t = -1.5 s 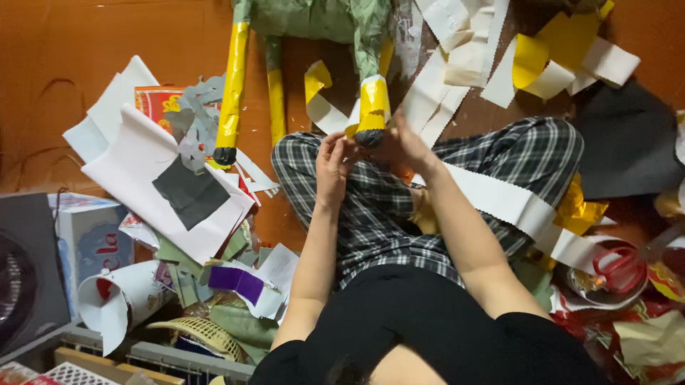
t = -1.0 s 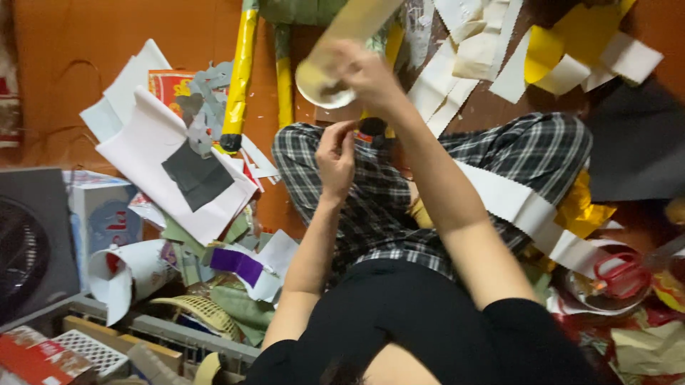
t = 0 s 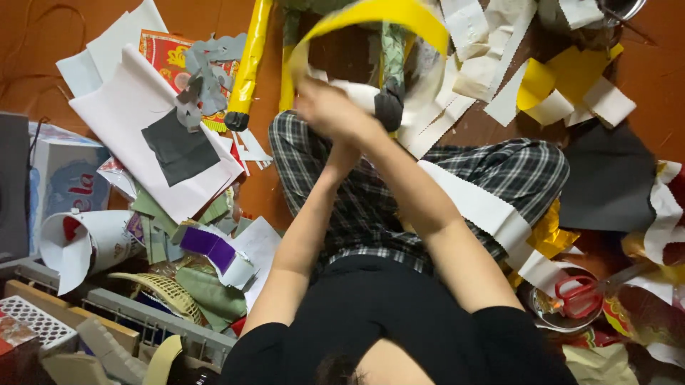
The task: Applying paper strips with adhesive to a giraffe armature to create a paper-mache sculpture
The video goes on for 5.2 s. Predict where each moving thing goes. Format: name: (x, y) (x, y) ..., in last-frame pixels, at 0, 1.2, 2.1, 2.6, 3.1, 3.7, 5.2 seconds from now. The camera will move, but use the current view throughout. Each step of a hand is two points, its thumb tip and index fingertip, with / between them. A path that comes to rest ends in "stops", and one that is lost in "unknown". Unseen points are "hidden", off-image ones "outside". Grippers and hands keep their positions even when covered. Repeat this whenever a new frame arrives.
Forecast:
paper-covered giraffe armature: (326, 9) (294, 34) (249, 25) (292, 6) outside (356, 16) (356, 16)
long yellow paper strip with white back: (364, 21) (333, 81) (328, 79) (328, 79) (328, 79) (328, 79) (343, 97)
black paper hoof wrap: (389, 109) (376, 117) (375, 107) (394, 105) (389, 100) (386, 104) (418, 153)
left hand: (363, 127)/(359, 107) (370, 106)/(371, 99) (370, 104)/(373, 97) (383, 118)/(386, 99) (380, 103)/(377, 102) (366, 109)/(363, 113) (430, 150)/(426, 153)
right hand: (292, 113)/(299, 97) (382, 145)/(382, 133) (416, 105)/(377, 119) (377, 128)/(385, 133) (401, 115)/(403, 117) (418, 116)/(412, 105) (439, 112)/(438, 102)

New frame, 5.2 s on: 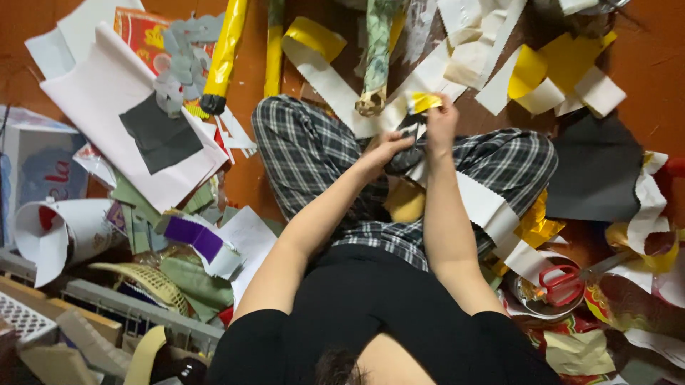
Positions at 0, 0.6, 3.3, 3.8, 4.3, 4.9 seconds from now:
long yellow paper strip with white back: (332, 86) (284, 65) stops
black paper hoof wrap: (407, 144) (459, 102) (444, 99) stops
stack of white paper sheets: (252, 244) (252, 244) (252, 244) (253, 237) (261, 279) (274, 282)
left hand: (420, 142)/(414, 145) (348, 185)/(352, 189) unknown
right hand: (428, 103)/(427, 92) (466, 96)/(484, 87) (267, 189)/(253, 176) (263, 191)/(255, 188) (249, 221)/(236, 193) (269, 186)/(254, 178)

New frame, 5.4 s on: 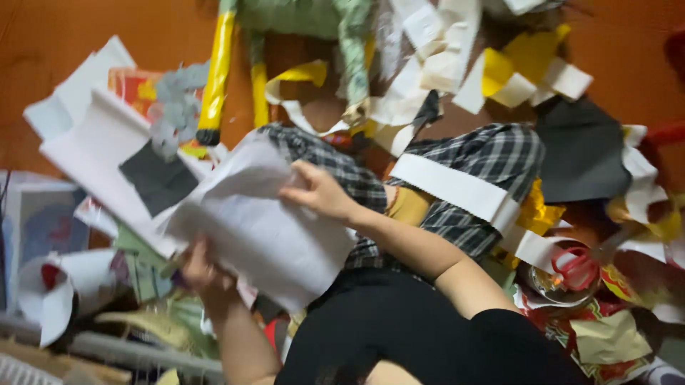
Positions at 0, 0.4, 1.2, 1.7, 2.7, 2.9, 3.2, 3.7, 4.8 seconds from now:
stack of white paper sheets: (262, 219) (292, 210) (300, 214) (301, 212) (304, 216) (301, 217) (296, 220) (278, 207) (203, 253)
plain white paper sheet: hidden hidden hidden hidden hidden hidden hidden (285, 232) (355, 193)
left hand: (218, 249)/(206, 233) (251, 223)/(216, 207) (279, 189)/(281, 187) (287, 191)/(282, 190) (282, 201)/(283, 199) (278, 204)/(280, 206) (273, 203)/(275, 201) (254, 204)/(249, 210) (164, 294)/(164, 287)
right hand: (283, 198)/(287, 180) (309, 171)/(307, 161) (312, 171)/(311, 157) (313, 164)/(314, 164) (313, 162)/(312, 164) (314, 162)/(310, 161) (299, 179)/(295, 181) (282, 250)/(275, 244) (372, 163)/(365, 161)

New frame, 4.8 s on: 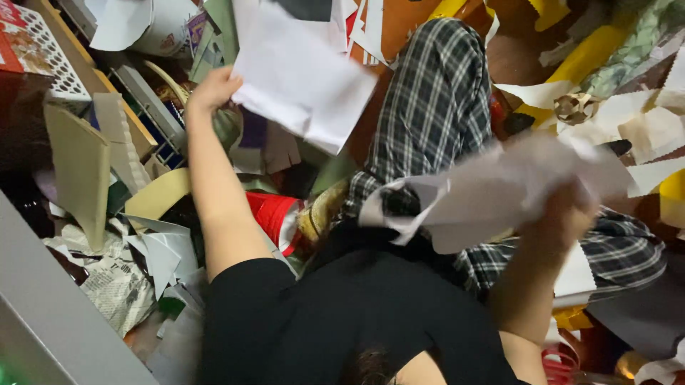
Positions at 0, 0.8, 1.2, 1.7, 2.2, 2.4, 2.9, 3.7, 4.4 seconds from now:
paper-covered giraffe armature: (637, 37) (637, 37) (637, 37) (637, 37) (637, 37) (637, 37) outside outside outside
stack of white paper sheets: (302, 80) (271, 145) stops
plain white paper sheet: (514, 190) (426, 138) (425, 142) (445, 142) (512, 203) (517, 182) (570, 110) (568, 129) (549, 114)
left hand: (243, 82)/(246, 74) (398, 99)/(413, 88) (301, 67)/(304, 66) (455, 104)/(473, 62) (538, 195)/(528, 193) (547, 155)/(552, 146) (664, 43)/(601, 63) (591, 64)/(574, 69) (644, 47)/(583, 71)
right hand: (572, 189)/(565, 177) (490, 103)/(498, 106) (466, 118)/(489, 96) (491, 134)/(543, 107) (602, 171)/(580, 192) (627, 152)/(599, 176) outside/(664, 81) (595, 75)/(646, 54) (606, 74)/(654, 73)

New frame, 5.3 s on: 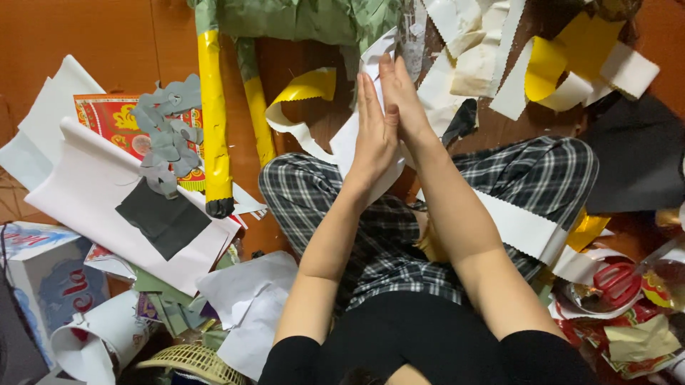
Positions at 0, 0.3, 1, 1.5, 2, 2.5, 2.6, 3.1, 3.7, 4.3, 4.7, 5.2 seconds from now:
paper-covered giraffe armature: (298, 19) (302, 24) (304, 11) (300, 10) (301, 5) (293, 33) (291, 39) (293, 43) (283, 48) (292, 41) (384, 64) (373, 58)
plain white paper sheet: (369, 118) (386, 111) (397, 113) (399, 117) (388, 85) (386, 109) (385, 109) (381, 118) (378, 111) (382, 91) (393, 96) (397, 87)
left hand: (393, 107)/(368, 76) (391, 99)/(368, 69) (397, 95)/(391, 84) (396, 95)/(388, 83) (382, 111)/(396, 104) (385, 112)/(406, 115) (384, 121)/(404, 127) (376, 112)/(391, 123) (379, 112)/(397, 126) (372, 114)/(397, 111) (379, 107)/(380, 94) (390, 104)/(379, 88)
right hand: (386, 56)/(391, 51) (407, 54)/(390, 54) (416, 147)/(421, 133) (415, 130)/(405, 155) (370, 143)/(378, 111) (421, 138)/(413, 106) (426, 156)/(420, 162) (395, 207)/(388, 215) (380, 168)/(367, 166) (382, 134)/(408, 97) (384, 120)/(395, 86) (395, 109)/(395, 96)

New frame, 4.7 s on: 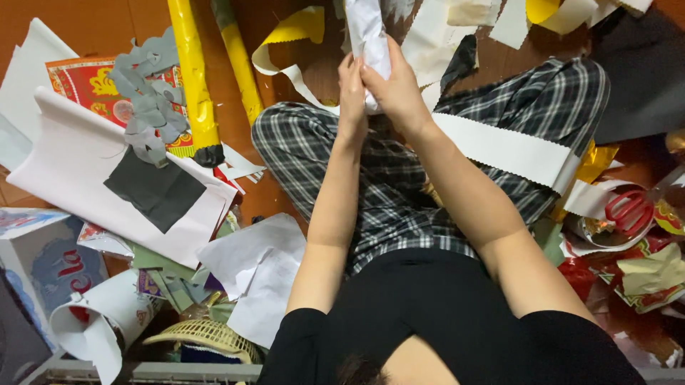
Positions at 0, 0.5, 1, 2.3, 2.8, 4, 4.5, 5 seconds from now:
paper-covered giraffe armature: (359, 11) (323, 31) (245, 85) (265, 54) (234, 22) (151, 294) stops
plain white paper sheet: (370, 48) (363, 52) (326, 71) (331, 55) (334, 54) (282, 152) stops
white paper sheet with writing: (250, 247) (250, 247) (250, 247) (256, 246) (252, 249) (254, 204) (273, 198) (301, 220)
left hand: (358, 62)/(358, 52) (369, 62)/(357, 48) (261, 150)/(257, 141) (246, 276)/(246, 272) (252, 276)/(246, 275) (215, 227)/(208, 222) (246, 226)/(246, 217) (262, 231)/(254, 215)
right hand: (363, 70)/(371, 35) (374, 64)/(373, 52) (360, 49)/(354, 51) (347, 41)/(353, 45) (365, 17)/(330, 44) (337, 191)/(314, 159) (325, 152)/(328, 160) (328, 151)/(323, 149)

